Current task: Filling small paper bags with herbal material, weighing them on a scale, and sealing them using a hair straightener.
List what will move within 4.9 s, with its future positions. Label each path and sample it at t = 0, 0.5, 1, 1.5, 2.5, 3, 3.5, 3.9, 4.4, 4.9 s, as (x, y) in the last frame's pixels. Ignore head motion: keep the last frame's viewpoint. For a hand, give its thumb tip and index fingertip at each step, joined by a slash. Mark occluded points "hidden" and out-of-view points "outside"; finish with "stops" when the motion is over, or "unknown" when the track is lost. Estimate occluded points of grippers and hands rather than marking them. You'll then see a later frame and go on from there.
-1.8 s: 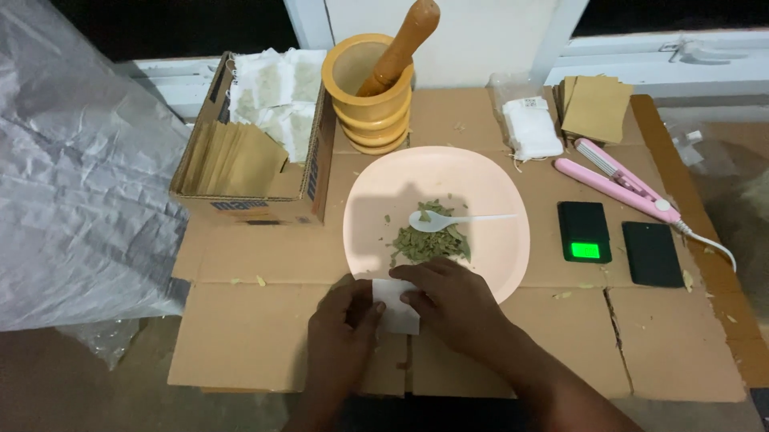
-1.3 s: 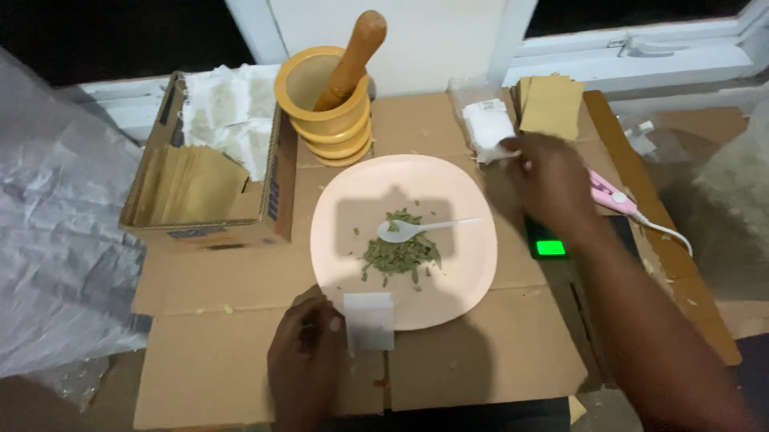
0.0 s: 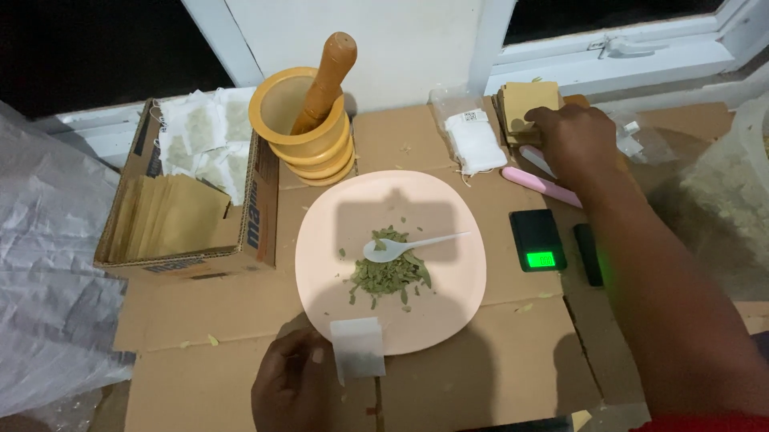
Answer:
brown paper pouch: (531, 106) (513, 119) (373, 197) (378, 213) (378, 213) (378, 212) (373, 220) (368, 216) stops
left hand: (318, 354)/(323, 339) (324, 340)/(313, 345) (378, 207)/(358, 158) (368, 222)/(365, 202) (375, 221)/(368, 204) (374, 221)/(368, 199) (371, 222)/(366, 209) (368, 220)/(360, 206) (365, 219)/(355, 203) (368, 221)/(364, 205)
right hand: (531, 143)/(533, 118) (552, 118)/(543, 105) (395, 190)/(394, 167) (401, 203)/(398, 182) (397, 210)/(396, 186) (398, 209)/(398, 187) (398, 215)/(395, 194) (390, 211)/(389, 208) (392, 208)/(389, 209) (387, 217)/(391, 215)

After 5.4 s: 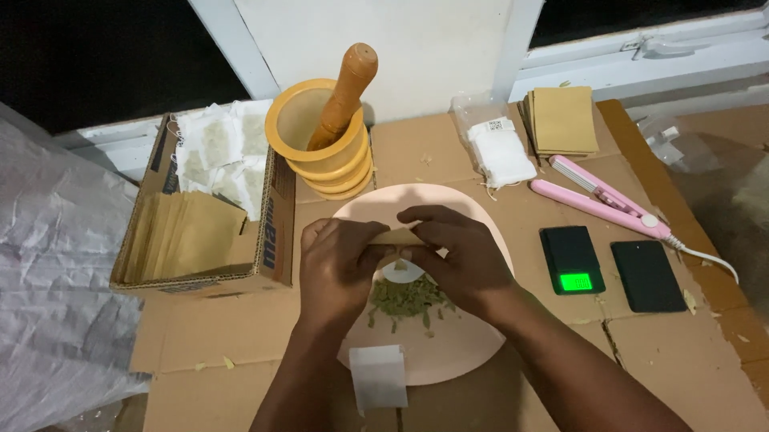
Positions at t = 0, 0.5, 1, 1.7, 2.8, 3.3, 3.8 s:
brown paper pouch: (395, 238) (401, 232) (390, 234) (396, 263) (377, 250) (376, 247) (382, 259)
left hand: (389, 244)/(383, 224) (384, 247)/(382, 231) (344, 238)/(363, 219) (409, 291)/(409, 218) (384, 271)/(383, 211) (383, 268)/(382, 206) (384, 275)/(394, 216)
right hand: (404, 248)/(411, 245) (410, 241)/(419, 247) (407, 249)/(418, 250) (420, 253)/(423, 260) (413, 253)/(390, 266) (400, 251)/(384, 256) (395, 265)/(397, 273)

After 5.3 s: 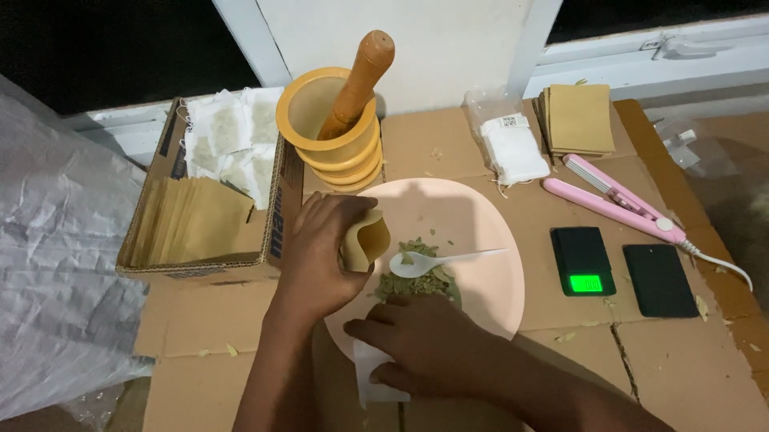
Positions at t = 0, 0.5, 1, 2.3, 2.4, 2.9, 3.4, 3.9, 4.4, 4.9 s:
white filled tea bag: (377, 371) (401, 319) (429, 235) (430, 230) (426, 232) (429, 239) (434, 240) (440, 244) (444, 247) (428, 245)
brown paper pouch: (363, 240) (362, 239) (375, 233) (387, 237) (387, 237) (397, 243) (404, 248) (413, 255) (419, 260) (401, 248)
left hand: (360, 262)/(373, 208) (367, 262)/(371, 201) (371, 266)/(379, 192) (375, 272)/(388, 192) (379, 272)/(390, 193) (388, 275)/(400, 197) (394, 275)/(406, 203) (399, 283)/(419, 212) (415, 290)/(426, 216) (390, 285)/(402, 206)
right hand: (376, 378)/(350, 329) (416, 309)/(389, 280) (442, 227)/(443, 193) (439, 225)/(449, 188) (429, 229)/(441, 193) (424, 239)/(437, 196) (420, 243)/(432, 198) (411, 249)/(423, 207) (409, 250)/(421, 207) (432, 245)/(431, 213)

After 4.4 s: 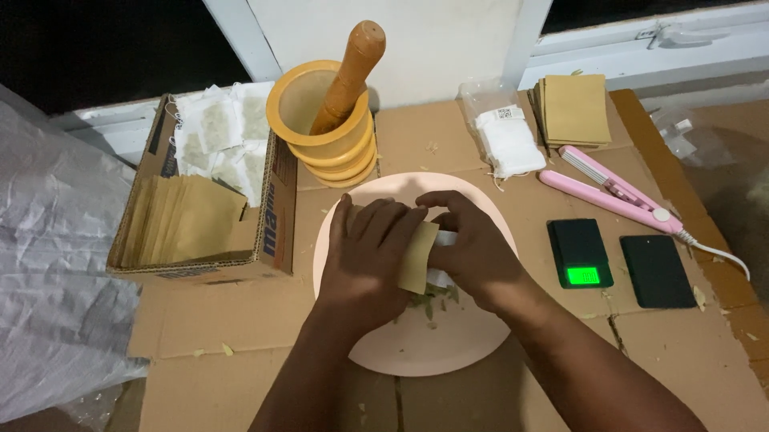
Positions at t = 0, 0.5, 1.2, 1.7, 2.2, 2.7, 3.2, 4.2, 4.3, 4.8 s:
white filled tea bag: (441, 244) (425, 241) (429, 245) (441, 243) hidden hidden hidden hidden hidden hidden
brown paper pouch: (416, 257) (397, 245) (406, 252) (418, 257) (414, 243) (398, 235) (394, 232) (378, 229) (379, 229) (369, 220)
left hand: (413, 287)/(423, 213) (388, 283)/(398, 202) (393, 274)/(417, 210) (415, 283)/(430, 204) (385, 266)/(408, 199) (357, 257)/(400, 209) (363, 249)/(404, 205) (350, 200)/(353, 166) (350, 203)/(355, 167) (322, 204)/(330, 165)
right hand: (406, 247)/(417, 203) (430, 242)/(428, 209) (407, 255)/(420, 218) (417, 256)/(420, 211) (441, 262)/(426, 208) (422, 234)/(423, 192) (425, 239)/(409, 241) (411, 255)/(401, 235) (415, 259)/(410, 227) (414, 263)/(404, 250)

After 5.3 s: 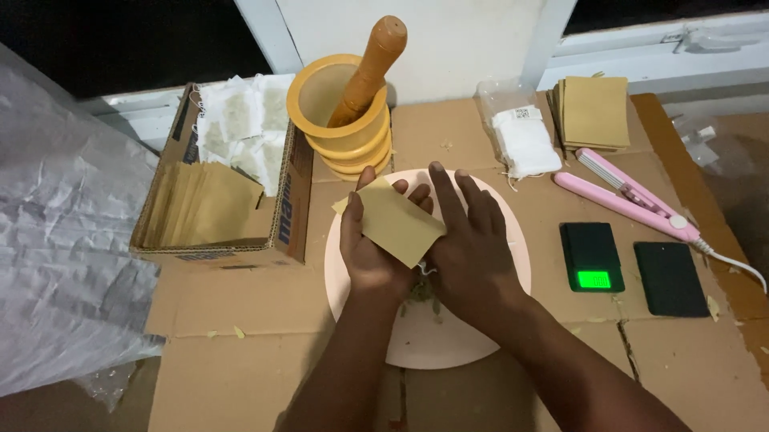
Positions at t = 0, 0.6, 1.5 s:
right hand: (429, 268)/(428, 237) (423, 249)/(428, 205) (427, 253)/(401, 209)

